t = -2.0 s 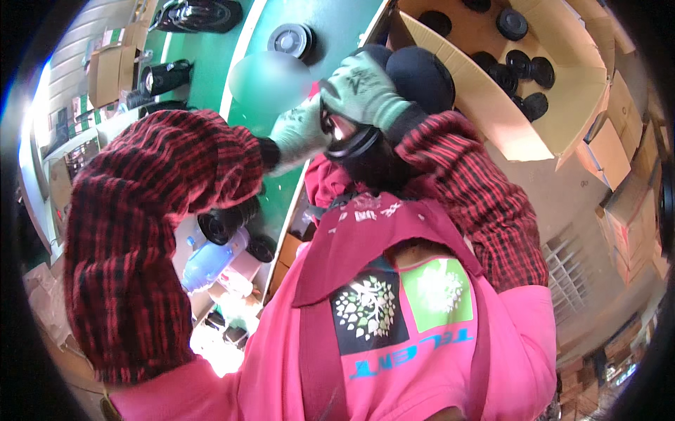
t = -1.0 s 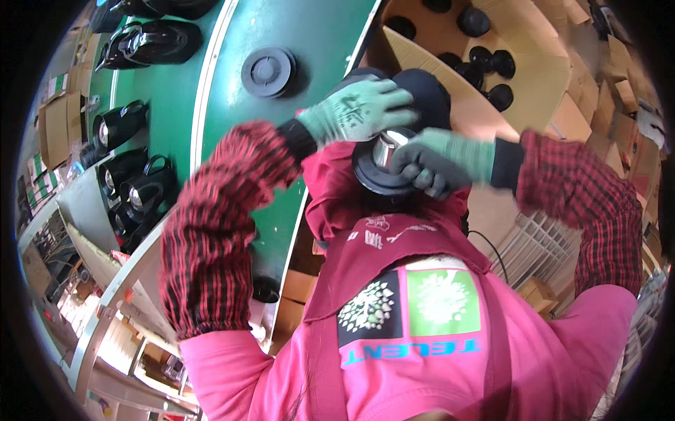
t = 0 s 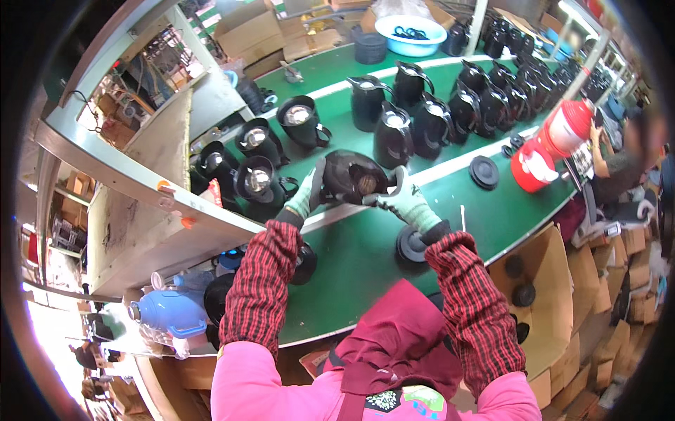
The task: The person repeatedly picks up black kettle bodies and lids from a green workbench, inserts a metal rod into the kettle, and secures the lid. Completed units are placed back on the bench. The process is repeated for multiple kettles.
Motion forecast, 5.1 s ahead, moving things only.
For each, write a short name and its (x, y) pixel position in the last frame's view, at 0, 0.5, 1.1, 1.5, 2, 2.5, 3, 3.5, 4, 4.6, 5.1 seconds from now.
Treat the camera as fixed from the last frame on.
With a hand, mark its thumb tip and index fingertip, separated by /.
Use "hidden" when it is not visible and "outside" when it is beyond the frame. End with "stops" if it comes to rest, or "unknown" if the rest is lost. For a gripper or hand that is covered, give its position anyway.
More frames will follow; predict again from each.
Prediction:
black kettle: (352, 177) (355, 146) stops
black kettle: (303, 122) (289, 134) (384, 318) (383, 350) (329, 308) (373, 332) (381, 344) (401, 342) (395, 337) (406, 336) (449, 360)
round black lid: (412, 245) (412, 245) (412, 245) (412, 245) (416, 233) (428, 344) (437, 368) (455, 351) (452, 347) (456, 350) hidden
left hand: (321, 156)/(336, 165) (285, 151)/(280, 147) (327, 307)/(348, 274) (355, 343)/(368, 318) (323, 339)/(325, 315) (344, 343)/(359, 328) (346, 347)/(359, 330) (348, 319)/(360, 294) (363, 315)/(372, 289) (380, 319)/(390, 296) (439, 393)/(454, 369)
right hand: (364, 201)/(387, 182) (366, 180)/(381, 154) (413, 335)/(418, 309) (411, 340)/(412, 336) (396, 242)/(419, 213) (400, 375)/(433, 315) (405, 397)/(444, 343) (463, 353)/(468, 315) (457, 319)/(445, 301) (462, 342)/(457, 316) (437, 345)/(454, 323)

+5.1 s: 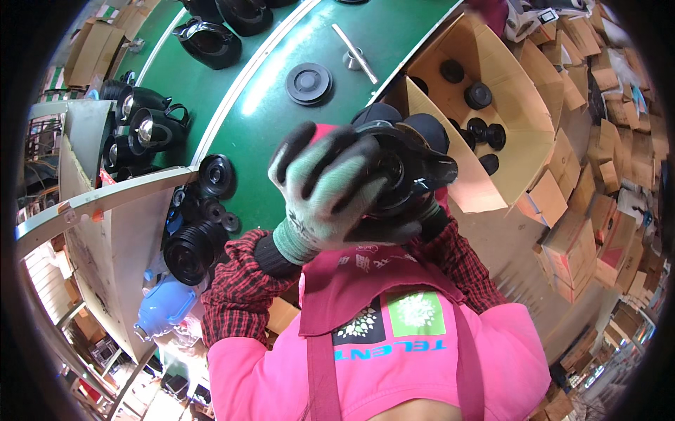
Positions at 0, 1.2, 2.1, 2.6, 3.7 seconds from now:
black kettle: (395, 174) (394, 181) (399, 194) (392, 180) (373, 202)
metal T-handle wrench: (354, 56) (355, 59) (397, 140) (391, 150) (358, 153)
round black lid: hidden (397, 156) (403, 169) (400, 170) (365, 181)
left hand: (398, 220)/(385, 176) (379, 183)/(359, 129) (394, 145)/(381, 140) (395, 92)/(399, 85) (361, 164)/(349, 150)
right hand: (381, 166)/(386, 134) (353, 65)/(364, 52) (403, 138)/(387, 118) (364, 220)/(372, 209) (338, 132)/(333, 124)

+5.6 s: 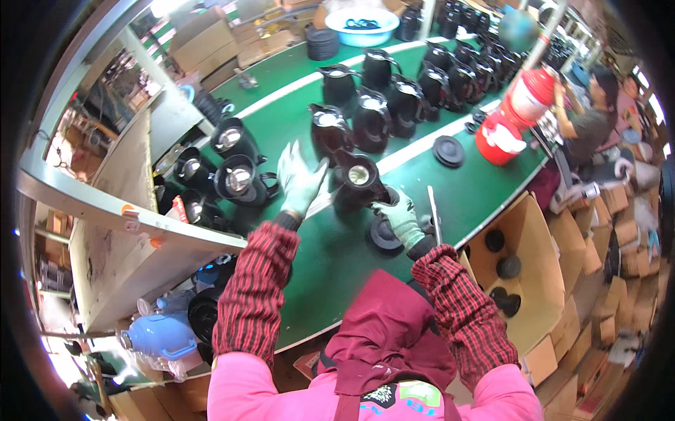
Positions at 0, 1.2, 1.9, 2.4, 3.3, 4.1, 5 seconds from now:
black kettle: (361, 184) (340, 138) stops
black kettle: (244, 181) (329, 251) (364, 335) (314, 313) (363, 329) (351, 347) (384, 338)
round black lid: (386, 234) (386, 234) (386, 234) (384, 228) (416, 329) (409, 372) (447, 344)
left hand: (324, 161)/(296, 139) (327, 291)/(336, 278) (332, 351)/(339, 328) (313, 328)/(317, 307) (351, 349)/(360, 322) (336, 347)/(344, 326) (354, 319)/(358, 289)
right hand: (371, 206)/(375, 191) (353, 281)/(340, 261) (408, 343)/(416, 335) (359, 234)/(375, 205) (410, 359)/(428, 300) (393, 410)/(413, 359) (452, 336)/(451, 306)

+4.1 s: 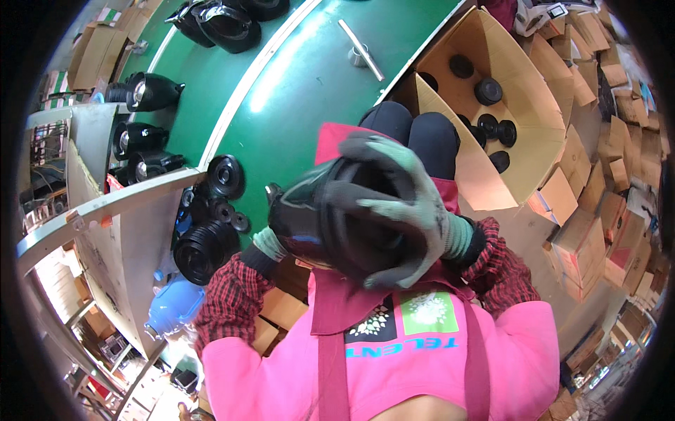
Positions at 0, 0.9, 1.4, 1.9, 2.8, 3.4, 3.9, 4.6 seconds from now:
black kettle: (314, 214) (352, 188) (356, 181) (341, 183) (408, 204) (453, 164) (404, 190) (405, 190)
metal T-handle wrench: (360, 53) (360, 53) (360, 53) (360, 53) (360, 53) (360, 53) (374, 49) (405, 140)
round black lid: (369, 219) (425, 173) (427, 157) (428, 164) (469, 146) (488, 138) (408, 166) (408, 170)
left hand: (309, 221)/(310, 194) (299, 179)/(296, 145) (308, 169)/(315, 125) (288, 179)/(281, 153) (400, 240)/(403, 212) (380, 235)/(390, 212) (398, 212)/(402, 150) (410, 145)/(396, 137)
right hand: (369, 279)/(344, 193) (418, 157)/(404, 121) (414, 119)/(387, 106) (405, 164)/(404, 120) (398, 187)/(397, 155) (473, 144)/(467, 111) (363, 60)/(379, 55) (411, 144)/(400, 124)

